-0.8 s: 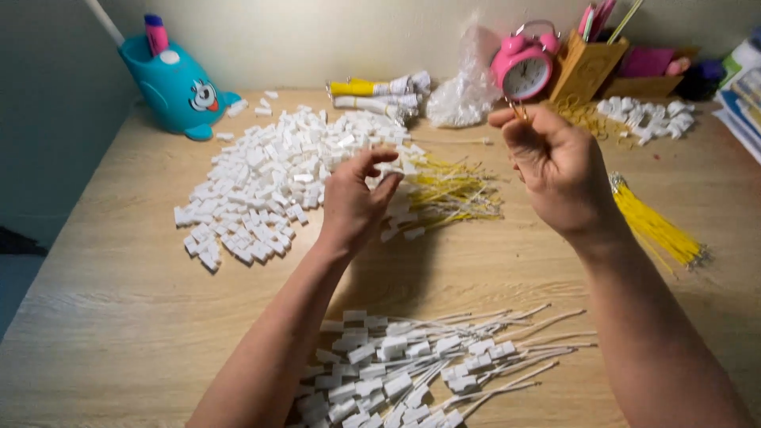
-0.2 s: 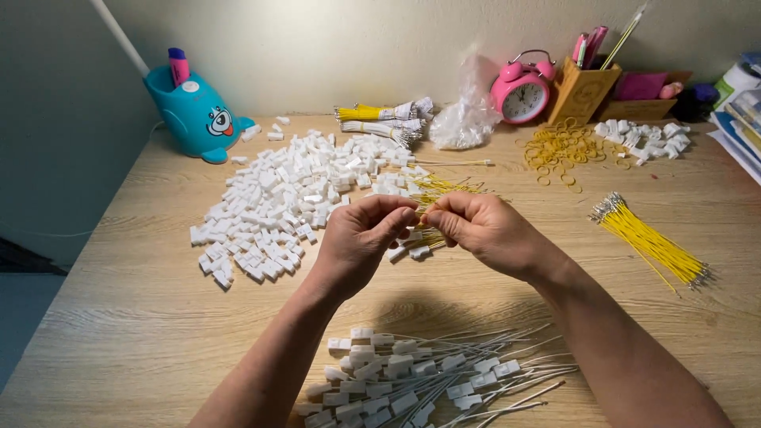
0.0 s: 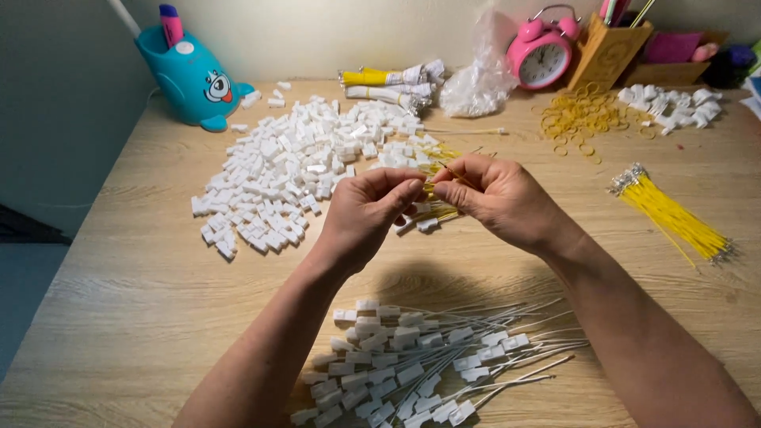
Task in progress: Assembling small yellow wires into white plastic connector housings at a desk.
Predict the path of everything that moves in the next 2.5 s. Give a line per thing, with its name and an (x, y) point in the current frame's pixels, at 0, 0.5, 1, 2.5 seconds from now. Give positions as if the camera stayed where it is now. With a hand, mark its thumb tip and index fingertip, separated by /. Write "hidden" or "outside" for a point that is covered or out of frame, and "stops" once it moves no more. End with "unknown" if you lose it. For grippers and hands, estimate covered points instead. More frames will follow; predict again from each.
thin yellow wire with metal tip: (432, 181) (463, 156) (456, 158) (463, 170)
white connector with white wire: (367, 304) (367, 304) (373, 287) (422, 179)
left hand: (421, 184)/(424, 176) (367, 303)/(368, 278) (366, 292)/(371, 288) (411, 179)/(417, 169)
right hand: (429, 188)/(431, 188) (451, 165)/(452, 174) (451, 175)/(451, 184) (457, 186)/(456, 185)

